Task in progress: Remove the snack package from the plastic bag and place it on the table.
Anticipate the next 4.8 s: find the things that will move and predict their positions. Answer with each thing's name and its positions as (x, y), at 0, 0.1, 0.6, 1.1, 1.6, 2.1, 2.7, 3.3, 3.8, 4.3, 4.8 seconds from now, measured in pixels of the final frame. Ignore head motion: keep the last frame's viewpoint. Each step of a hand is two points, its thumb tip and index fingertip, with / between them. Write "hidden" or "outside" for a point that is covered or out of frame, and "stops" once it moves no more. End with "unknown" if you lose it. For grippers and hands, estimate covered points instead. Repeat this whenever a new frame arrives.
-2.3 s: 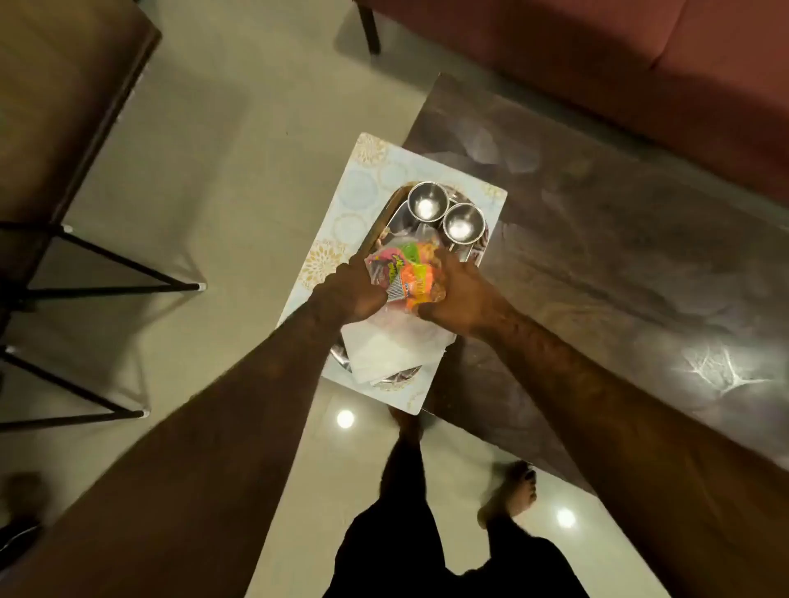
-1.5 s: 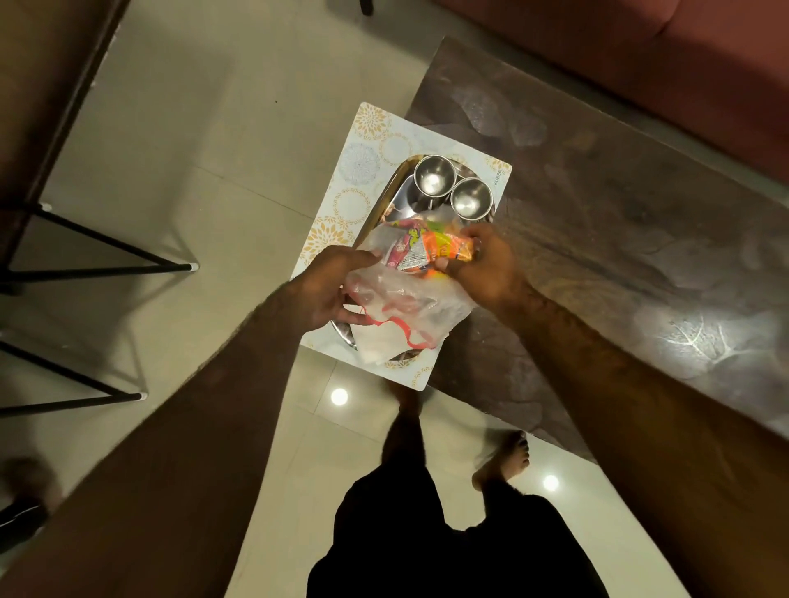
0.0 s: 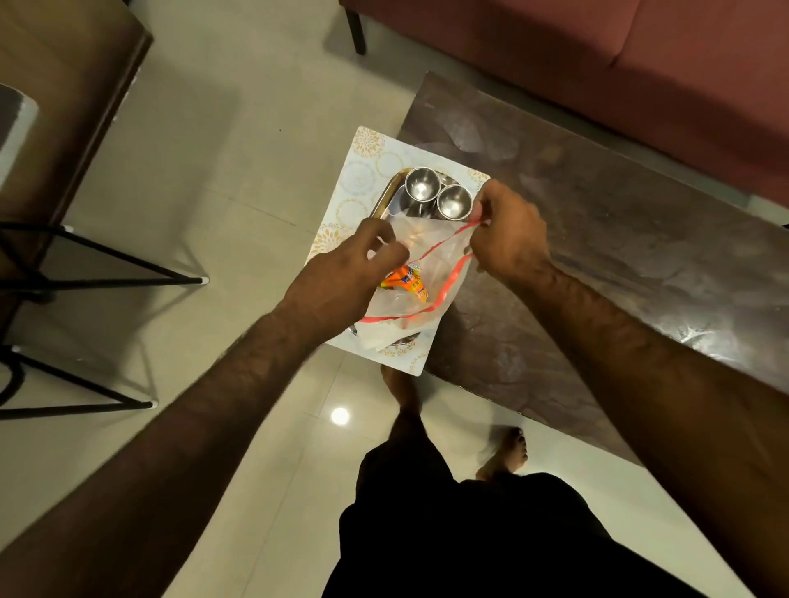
clear plastic zip bag with red seal: (417, 274) (424, 273) (426, 285) (441, 297) (439, 280) (440, 272) (464, 310) (411, 258) (473, 305) (441, 285) (440, 265)
orange Kurkure snack packet: (407, 282) (416, 283) (427, 288) (421, 294) (405, 273) (437, 276) (445, 262) (469, 261) (431, 262) (524, 220) (519, 270)
pink Bingo snack packet: hidden hidden (407, 257) (412, 261) (406, 247) (411, 250) (415, 255) (419, 261) (420, 265) (422, 270) (408, 258)
left hand: (371, 293)/(396, 264) (369, 310)/(388, 287) (393, 283)/(388, 233) (397, 306)/(403, 226) (390, 302)/(397, 224) (401, 284)/(412, 220) (451, 293)/(455, 259) (407, 248)/(403, 250) (428, 252)/(432, 245) (405, 263)/(411, 244) (389, 266)/(404, 199)
right hand: (494, 233)/(477, 217) (499, 233)/(480, 213) (436, 257)/(418, 243) (425, 305)/(432, 256) (400, 279)/(425, 254) (429, 267)/(427, 251) (444, 270)/(448, 258) (501, 238)/(481, 230) (438, 280)/(455, 250) (510, 237)/(510, 217) (510, 280)/(509, 280)

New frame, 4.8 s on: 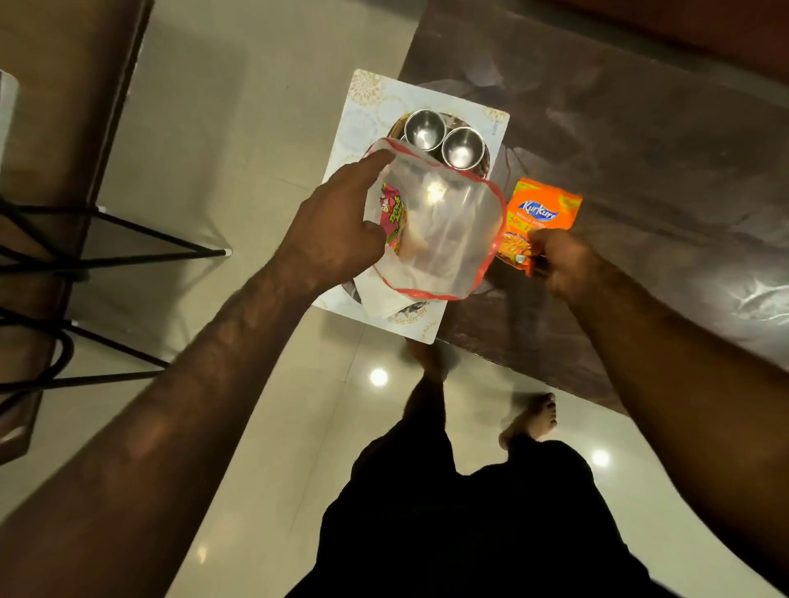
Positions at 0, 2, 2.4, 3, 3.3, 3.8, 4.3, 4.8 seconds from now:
clear plastic zip bag with red seal: (429, 224) (402, 253) (400, 279) (392, 234) (372, 273) (416, 275) (418, 260) (423, 258)
orange Kurkure snack packet: (536, 224) (502, 227) stops
pink Bingo snack packet: (392, 218) hidden (374, 259) (405, 275) (437, 282) (527, 286) (498, 307) (479, 287)
left hand: (369, 229)/(383, 149) (372, 270)/(394, 182) (358, 284)/(377, 194) (358, 281)/(358, 181) (347, 291)/(341, 192) (380, 301)/(367, 201) (372, 285)/(365, 194) (378, 288)/(376, 203)

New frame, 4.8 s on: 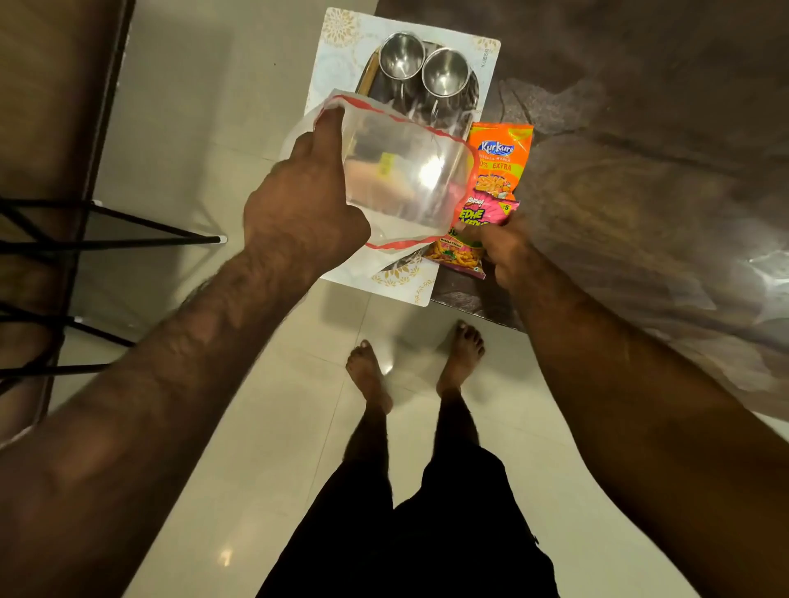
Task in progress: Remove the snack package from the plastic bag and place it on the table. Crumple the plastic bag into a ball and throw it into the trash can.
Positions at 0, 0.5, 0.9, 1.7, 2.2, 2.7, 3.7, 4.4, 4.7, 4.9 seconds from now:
clear plastic zip bag with red seal: (392, 173) (383, 192) (386, 163) (388, 180) (427, 167) (424, 155) (681, 266) outside outside outside
left hand: (340, 212)/(330, 104) (314, 187)/(317, 91) (377, 254)/(355, 87) (229, 36)/(273, 30) (395, 196)/(386, 34) (381, 140)/(425, 51) outside outside outside outside
right hand: (453, 228)/(470, 221) (382, 259)/(429, 163) (313, 200)/(318, 134) (243, 113)/(286, 70) (410, 128)/(398, 88) (413, 180)/(447, 1) outside outside outside outside

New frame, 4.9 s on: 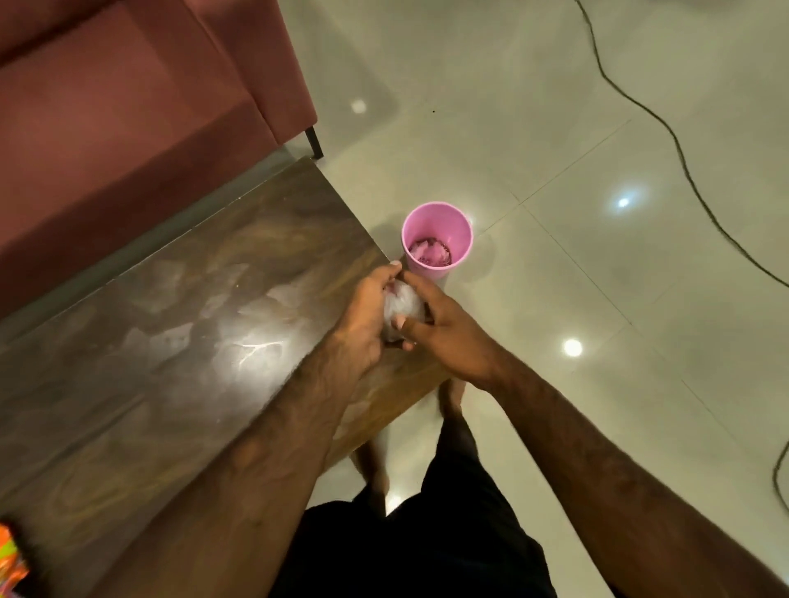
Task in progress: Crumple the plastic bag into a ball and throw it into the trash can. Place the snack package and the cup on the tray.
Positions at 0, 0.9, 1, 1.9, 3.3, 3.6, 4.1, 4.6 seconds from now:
clear plastic zip bag with red seal: (402, 306) (430, 248) (430, 248) (430, 248) hidden hidden hidden hidden
left hand: (405, 266)/(419, 286) (427, 226)/(428, 222) (426, 226)/(427, 222) (285, 320)/(262, 304) outside outside outside outside
right hand: (396, 318)/(392, 273) (452, 229)/(462, 209) (454, 230)/(462, 210) (314, 308)/(300, 277) outside outside outside outside

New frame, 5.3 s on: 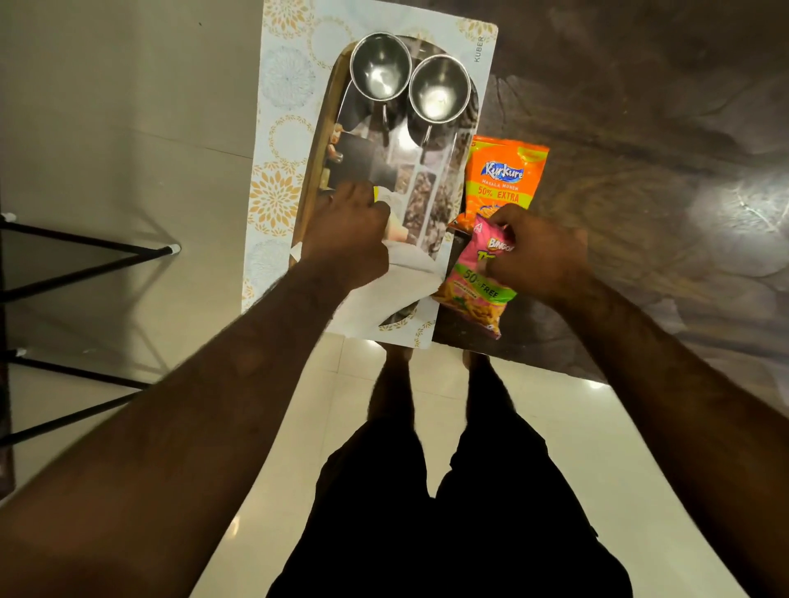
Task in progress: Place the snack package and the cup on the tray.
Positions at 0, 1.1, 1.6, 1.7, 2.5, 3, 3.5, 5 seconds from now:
orange Kurkure snack packet: (502, 184) (502, 184) (500, 189) (502, 187) (420, 211) (407, 214) stops
pink Bingo snack packet: (483, 276) (347, 206) (354, 190) (359, 188) (348, 194) (343, 208) stops
steel serving tray: (386, 183) (386, 183) (386, 183) (386, 183) (386, 183) (387, 185) (385, 185) (386, 205)
white paper napkin: (382, 284) (368, 281) (363, 291) stops
left hand: (367, 244)/(369, 224) (350, 325)/(363, 298) (347, 245)/(353, 235) (349, 239)/(355, 225) (306, 205)/(300, 182) (296, 195)/(297, 197) (274, 202)/(252, 188) (268, 217)/(266, 185)
right hand: (480, 260)/(493, 225) (365, 183)/(366, 179) (496, 195)/(516, 187) (480, 201)/(512, 189) (435, 207)/(443, 195) (464, 217)/(454, 210) (459, 211)/(438, 199) (463, 207)/(447, 201)

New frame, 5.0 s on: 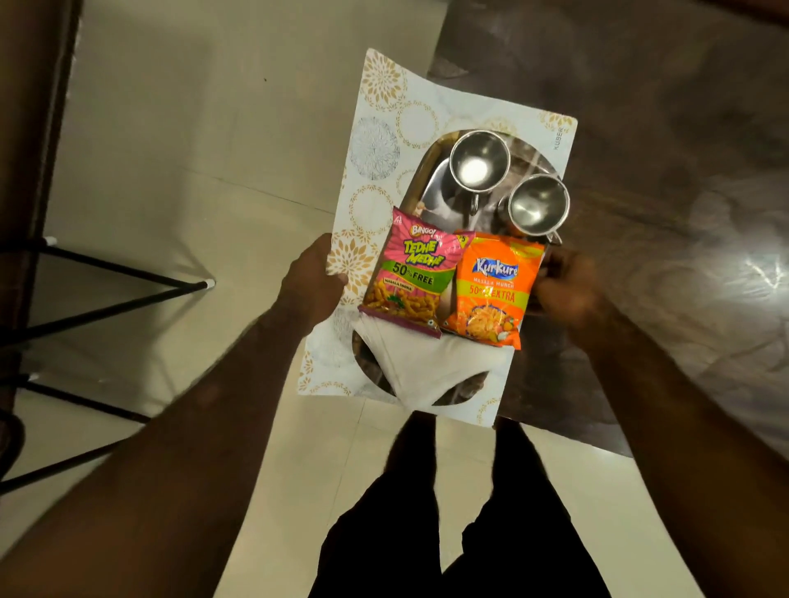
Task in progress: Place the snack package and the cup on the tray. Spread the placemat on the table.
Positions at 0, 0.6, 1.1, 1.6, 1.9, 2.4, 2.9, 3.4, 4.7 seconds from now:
white floral placemat: (432, 247) (394, 255) (291, 245) (225, 240) (185, 235) (185, 205) (358, 280) (617, 377) outside
steel serving tray: (459, 271) (475, 284) (473, 278) (457, 277) (448, 271) (460, 265) stops
left hand: (341, 276)/(341, 243) (301, 276)/(313, 243) (180, 277)/(196, 242) (113, 292)/(114, 258) (74, 296)/(66, 260) (31, 267)/(37, 212) (69, 247)/(121, 173) (239, 425)/(314, 380) outside
right hand: (538, 280)/(520, 272) (556, 290)/(537, 277) (546, 283)/(537, 269) (534, 271)/(529, 258) (523, 268)/(519, 255) (609, 139)/(600, 95) outside outside outside

